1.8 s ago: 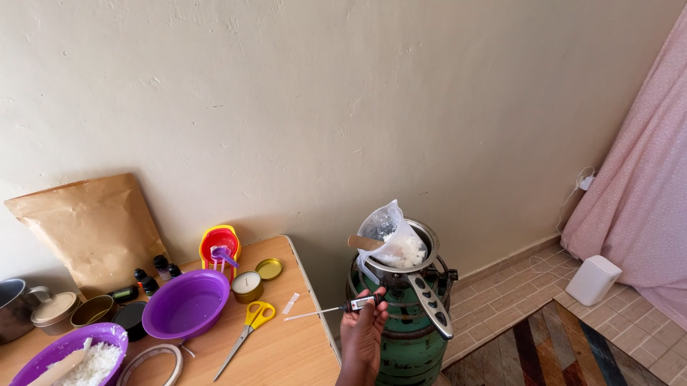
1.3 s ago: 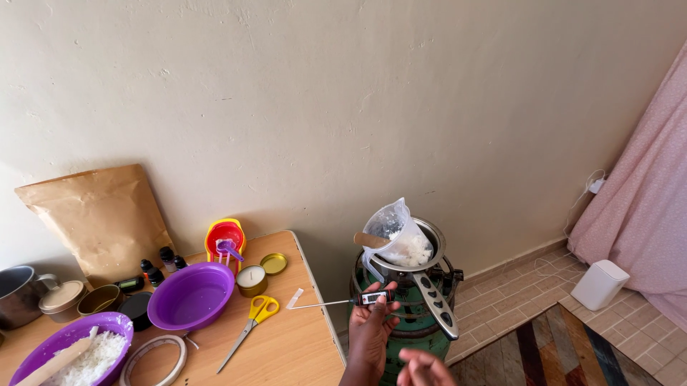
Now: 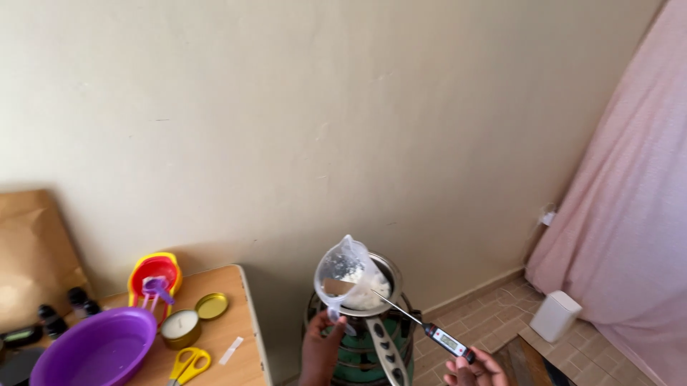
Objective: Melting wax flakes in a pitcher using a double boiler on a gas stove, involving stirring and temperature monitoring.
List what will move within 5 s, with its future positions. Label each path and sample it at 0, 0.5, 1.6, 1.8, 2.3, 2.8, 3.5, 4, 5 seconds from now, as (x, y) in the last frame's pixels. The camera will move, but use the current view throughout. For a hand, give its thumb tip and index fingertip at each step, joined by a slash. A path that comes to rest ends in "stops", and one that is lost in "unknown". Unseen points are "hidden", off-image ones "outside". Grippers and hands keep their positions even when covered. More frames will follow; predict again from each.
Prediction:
digital probe thermometer: (438, 335) (441, 303) (400, 293) (396, 296) (398, 301) (407, 292) (408, 290) (403, 285) (401, 286)
left hand: (342, 320)/(333, 312) (337, 312)/(337, 309) (344, 314)/(334, 309) (344, 314)/(335, 308) (347, 316)/(337, 312) (347, 314)/(338, 314) (350, 317)/(345, 318) (350, 316)/(340, 313) (355, 320)/(349, 317)
right hand: (461, 359)/(470, 349) (456, 319)/(469, 308) (413, 301)/(425, 295) (407, 306)/(419, 301) (407, 315)/(420, 309) (417, 305)/(431, 297) (418, 301)/(428, 288) (417, 292)/(427, 278) (415, 295)/(423, 281)

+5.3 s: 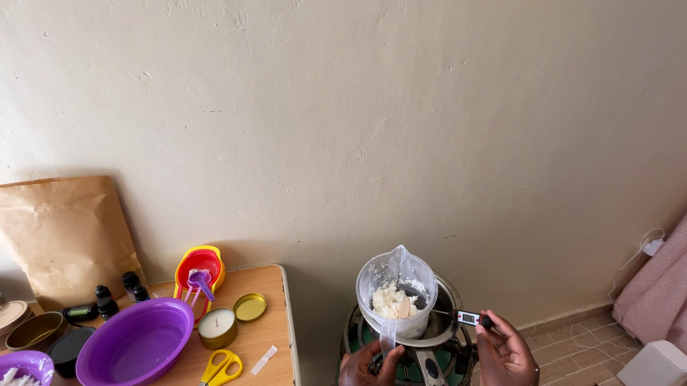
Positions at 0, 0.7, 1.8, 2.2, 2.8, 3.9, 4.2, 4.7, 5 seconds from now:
left hand: (399, 346)/(389, 339) (386, 338)/(375, 334) (395, 343)/(381, 339) (395, 343)/(382, 338) (395, 344)/(384, 339) (371, 315)/(358, 307) (369, 313)/(360, 304) stops
right hand: (477, 328)/(489, 312) (478, 329)/(492, 314) (482, 329)/(496, 316) (483, 330)/(497, 317) (484, 331)/(497, 318) (487, 334)/(498, 319) (487, 333)/(495, 313) (492, 328)/(500, 311) (491, 327)/(496, 312)

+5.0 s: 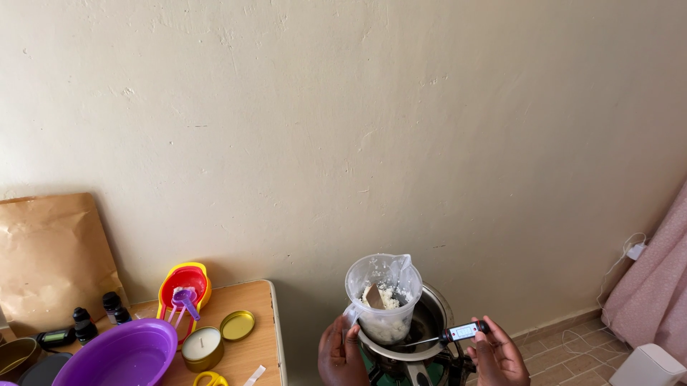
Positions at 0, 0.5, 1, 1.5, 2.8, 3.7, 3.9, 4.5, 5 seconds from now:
digital probe thermometer: (452, 335) (450, 336) (450, 336) (445, 340) (442, 342) (449, 340) (450, 341) (496, 336) (502, 343)
right hand: (479, 335)/(484, 320) (476, 338)/(483, 320) (477, 337)/(486, 321) (471, 340)/(478, 323) (467, 344)/(477, 329) (475, 344)/(484, 329) (478, 345)/(489, 330) (531, 351)/(542, 342) (538, 353)/(551, 347)

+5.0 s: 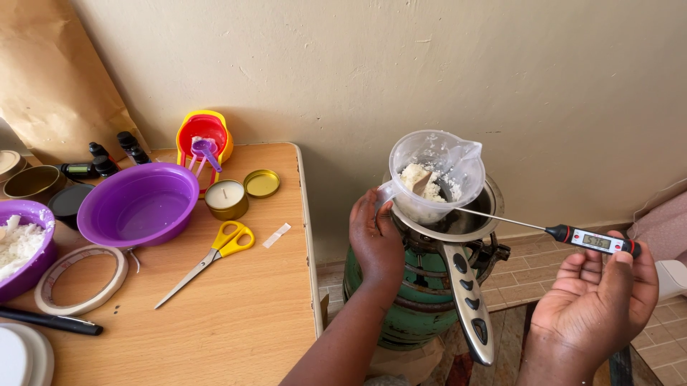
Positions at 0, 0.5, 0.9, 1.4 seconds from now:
digital probe thermometer: (571, 236) (555, 240) (572, 245) (608, 251)
clear plastic pitcher with wax flakes and wooden stirrer: (435, 176) (448, 192) (450, 194) (453, 196)
left hand: (382, 206)/(375, 191) (380, 218)/(392, 193) (378, 221)/(392, 197) (382, 223)/(400, 201)
right hand: (620, 252)/(640, 249) (604, 255)/(631, 247) (622, 264)/(654, 261) (661, 287)/(671, 283)

